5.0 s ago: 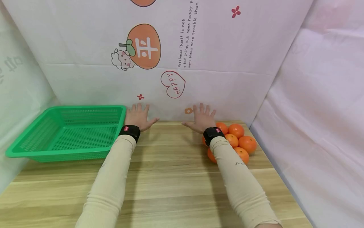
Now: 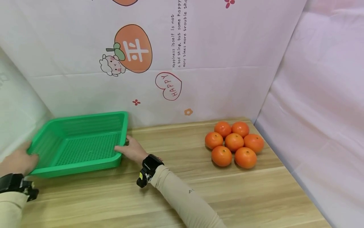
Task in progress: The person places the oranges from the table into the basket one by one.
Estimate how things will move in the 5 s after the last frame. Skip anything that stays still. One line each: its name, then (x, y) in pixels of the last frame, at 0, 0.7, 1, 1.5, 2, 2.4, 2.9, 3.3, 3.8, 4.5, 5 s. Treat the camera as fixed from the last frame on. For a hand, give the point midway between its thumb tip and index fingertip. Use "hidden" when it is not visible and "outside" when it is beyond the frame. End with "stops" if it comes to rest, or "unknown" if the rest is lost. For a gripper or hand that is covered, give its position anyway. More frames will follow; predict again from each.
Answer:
green plastic basket: (82, 144) (94, 141) (101, 140) (111, 139) (125, 138) (131, 138) (139, 138) (147, 139) (152, 139) (159, 139) (162, 138)
right hand: (119, 142) (131, 140) (137, 140) (150, 140) (163, 140) (170, 141) (179, 141) (186, 141) (193, 143) (200, 141) unknown

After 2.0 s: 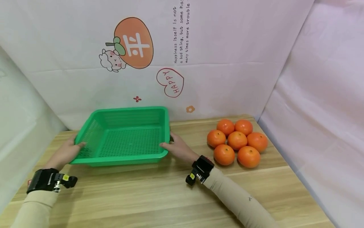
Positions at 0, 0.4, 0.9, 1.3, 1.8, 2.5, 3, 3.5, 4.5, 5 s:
green plastic basket: (125, 136) (132, 136) (140, 136) (148, 137) (153, 137) (160, 137) (163, 136) stops
left hand: (85, 136) (94, 137) (103, 137) (109, 138) (114, 139) (123, 140) (126, 141) stops
right hand: (165, 138) (172, 139) (180, 139) (188, 140) (194, 141) (202, 140) unknown

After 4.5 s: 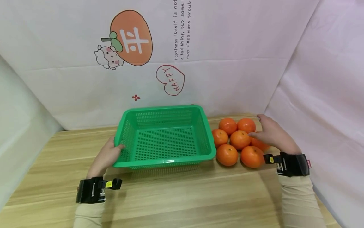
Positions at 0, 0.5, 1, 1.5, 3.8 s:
right hand: (256, 125) (258, 134) (258, 139) stops

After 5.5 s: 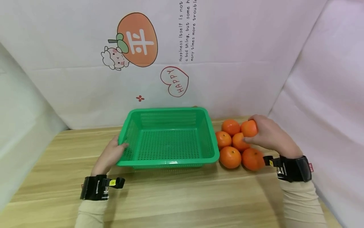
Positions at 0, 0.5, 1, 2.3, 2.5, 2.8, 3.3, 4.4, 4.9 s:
orange: (251, 129) (246, 128) (232, 128) (190, 120) (186, 120) (176, 120) (164, 122) (145, 125) (142, 132)
right hand: (248, 131) (240, 133) (229, 132) (189, 123) (185, 124) (176, 124) (164, 126) (146, 129) (143, 133)

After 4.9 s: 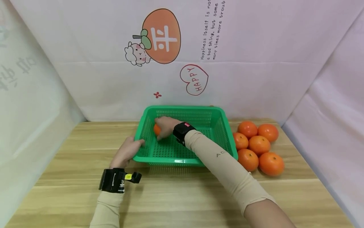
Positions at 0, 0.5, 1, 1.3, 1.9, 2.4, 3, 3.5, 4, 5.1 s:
right hand: (158, 130) (158, 129) (157, 130) (158, 131) (163, 133) (174, 131) (190, 133) (208, 135) (230, 137) (266, 155)

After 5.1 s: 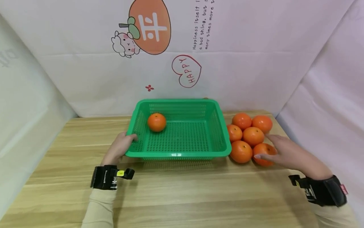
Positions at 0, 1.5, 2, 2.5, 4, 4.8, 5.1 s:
orange: (265, 155) (266, 157) (267, 157) (268, 158) (266, 147) (249, 133) (239, 128)
right hand: (261, 147) (256, 155) unknown

